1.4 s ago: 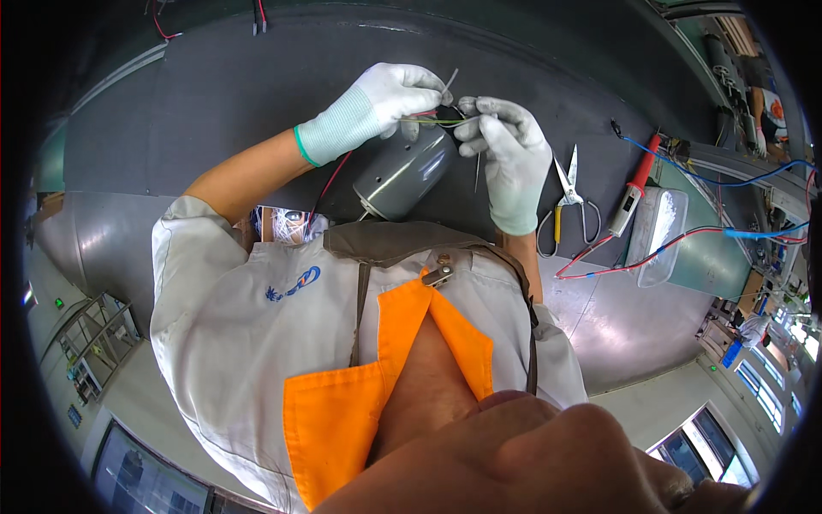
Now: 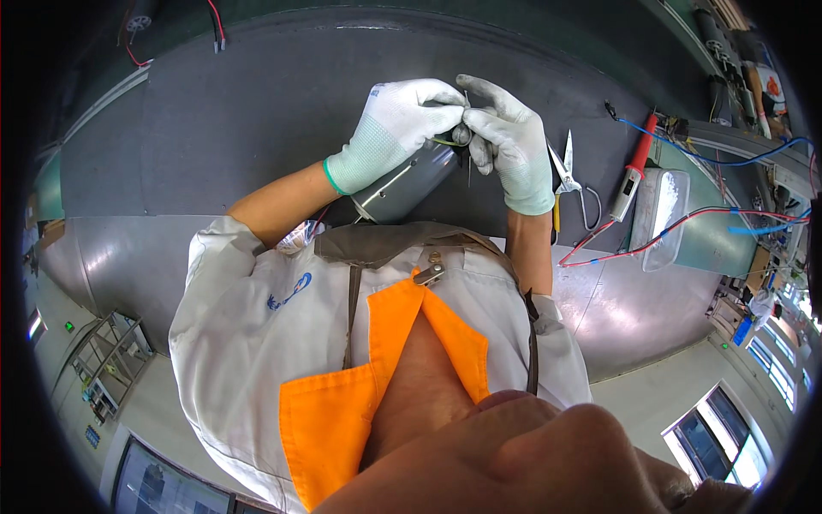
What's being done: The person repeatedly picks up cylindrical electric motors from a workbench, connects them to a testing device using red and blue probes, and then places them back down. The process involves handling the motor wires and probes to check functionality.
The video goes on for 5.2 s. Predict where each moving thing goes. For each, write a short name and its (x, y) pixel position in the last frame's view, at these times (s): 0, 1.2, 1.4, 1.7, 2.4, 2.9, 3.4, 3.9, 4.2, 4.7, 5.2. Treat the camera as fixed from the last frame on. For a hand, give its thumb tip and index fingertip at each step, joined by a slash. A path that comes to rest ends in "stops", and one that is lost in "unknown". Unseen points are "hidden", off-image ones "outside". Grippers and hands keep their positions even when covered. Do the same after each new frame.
gray cylindrical motor with wires: (406, 182) (406, 182) (406, 182) (406, 182) (406, 182) (406, 182) (406, 182) outside outside stops
scissors with a yellow handle: (568, 185) (568, 185) (568, 185) (563, 179) (528, 170) (502, 167) (565, 175) stops
blue test lead with black clip: (614, 113) (614, 113) (614, 113) (614, 113) (614, 113) (614, 113) (614, 113) (614, 113) (614, 113) (418, 164) (475, 112)
white cable tie: (464, 108) (475, 155) (472, 135) (488, 88) (492, 98) (493, 98) hidden hidden hidden hidden hidden
left hand: (455, 111)/(461, 106) (441, 146)/(443, 139) (433, 155)/(444, 144) (441, 144)/(445, 128) (509, 90)/(516, 83) (517, 82)/(535, 78) (309, 200)/(307, 112) (425, 26)/outside (374, 37)/(384, 23) (443, 52)/(468, 63) (443, 45)/(467, 52)
right hand: (470, 112)/(463, 88) (514, 132)/(495, 132) (491, 71)/(473, 73) (569, 151)/(580, 137) (514, 205)/(529, 167) (486, 199)/(510, 153) (493, 185)/(492, 178) (481, 35)/(483, 18) (643, 150)/(640, 138) (501, 157)/(484, 149) (478, 124)/(474, 85)

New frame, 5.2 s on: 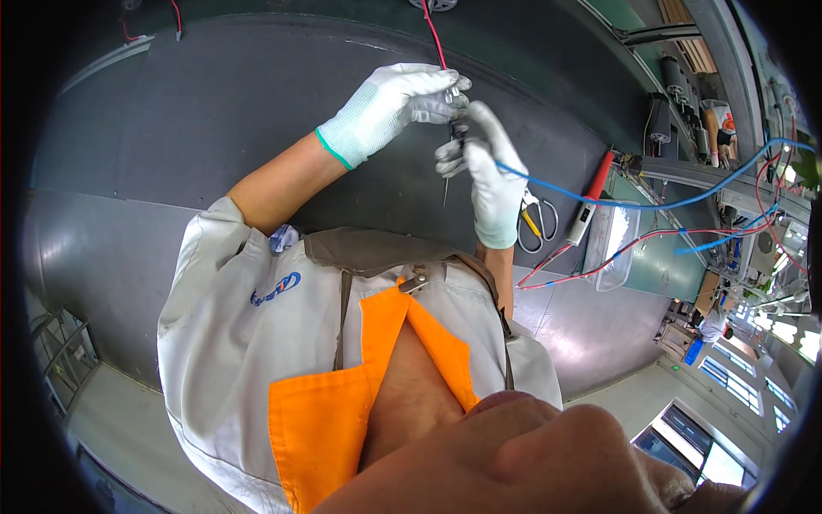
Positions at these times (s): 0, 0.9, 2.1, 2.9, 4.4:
blue test lead with black clip: (460, 136) (474, 114) (460, 108) (423, 85) (499, 106)
left hand: (445, 72)/(462, 82) (453, 64)/(476, 75) (447, 66)/(466, 74) (401, 49)/(430, 52) (316, 24)/(308, 14)
right hand: (468, 145)/(464, 112) (486, 128)/(493, 87) (476, 118)/(482, 82) (581, 208)/(594, 206) (555, 143)/(537, 129)

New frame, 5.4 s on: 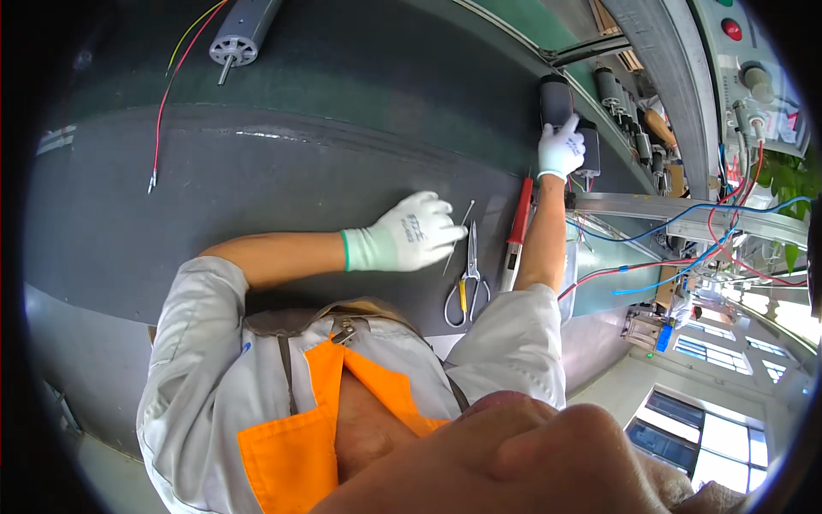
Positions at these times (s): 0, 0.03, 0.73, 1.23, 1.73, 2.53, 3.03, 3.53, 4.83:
gray cylindrical motor with wires: (555, 100) (554, 99) (339, 203) (246, 267) (248, 264) (278, 274) (281, 276) (271, 297) (293, 301)
white cable tie: (459, 235) (459, 238) (459, 238) (459, 238) (459, 238) (503, 251) (505, 244) hidden (336, 206)
left hand: (446, 252)/(459, 233) (443, 247)/(458, 228) (374, 144)/(382, 95) (226, 193)/(227, 170) (230, 177)/(223, 217) (279, 197)/(257, 218) (283, 217)/(266, 222) (277, 242)/(241, 257) (315, 218)/(316, 210)
right hand: (542, 124)/(572, 117) (549, 127)/(579, 118) (346, 232)/(366, 173) (309, 194)/(313, 187) (346, 262)/(333, 246) (474, 262)/(492, 245) (521, 286)/(527, 272) (499, 299)/(495, 280) (353, 222)/(362, 181)

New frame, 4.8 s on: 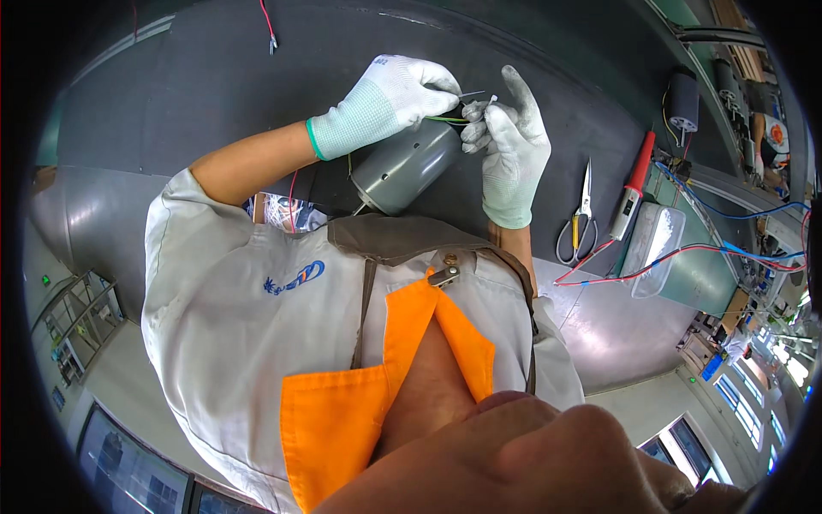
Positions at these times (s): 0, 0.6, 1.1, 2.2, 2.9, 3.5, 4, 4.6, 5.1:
gray cylindrical motor with wires: (406, 164) (406, 164) (406, 164) (406, 164) (406, 164) (406, 164) (431, 156) outside outside
scissors with a yellow handle: (584, 209) (584, 209) (584, 209) (584, 209) (534, 223) (548, 192) (570, 201) stops
blue test lead with black clip: (660, 164) (660, 164) (660, 164) (660, 164) (660, 164) (660, 164) (660, 164) (662, 171) (504, 173)
white cable tie: (475, 94) (478, 114) (506, 120) (521, 114) (516, 111) (400, 65) hidden hidden hidden
left hand: (454, 100)/(452, 97) (467, 112)/(477, 98) (462, 134)/(464, 125) (450, 144)/(461, 124) (550, 114)/(535, 99) (407, 105)/(394, 97) (424, 141)/(428, 99) (432, 61)/(452, 65) (524, 82)/(530, 97)
right hand: (495, 108)/(503, 76) (491, 114)/(482, 95) (533, 115)/(527, 111) (572, 150)/(572, 140) (510, 225)/(538, 185) (530, 202)/(553, 179) (477, 133)/(459, 144) (683, 192)/(688, 198) (496, 173)/(487, 151)

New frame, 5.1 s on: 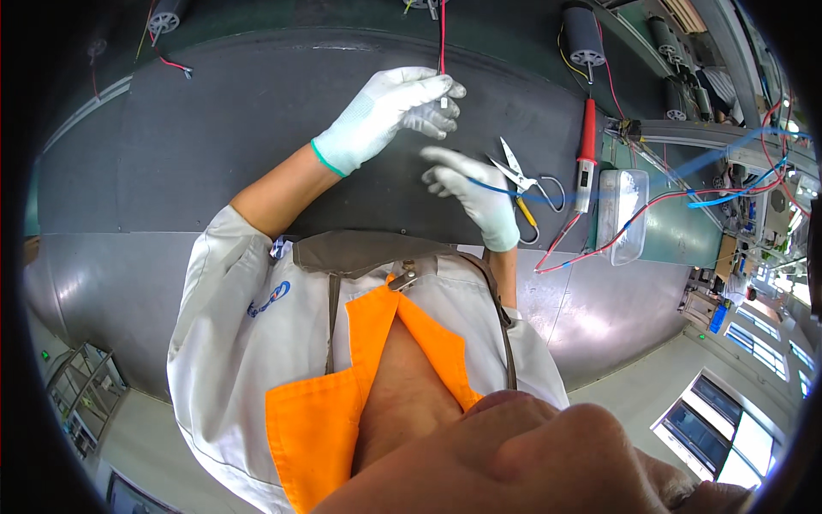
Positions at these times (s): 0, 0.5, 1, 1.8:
blue test lead with black clip: (450, 172) (458, 122) (456, 110) (405, 92)
red and white test probe: (586, 158) (586, 158) (586, 158) (516, 90)
left hand: (446, 81)/(458, 94) (447, 79)/(462, 83) (443, 78)/(464, 86) (379, 57)/(410, 61)
right hand: (442, 173)/(431, 155) (470, 139)/(474, 86) (463, 123)/(472, 74) (534, 120)/(543, 93)

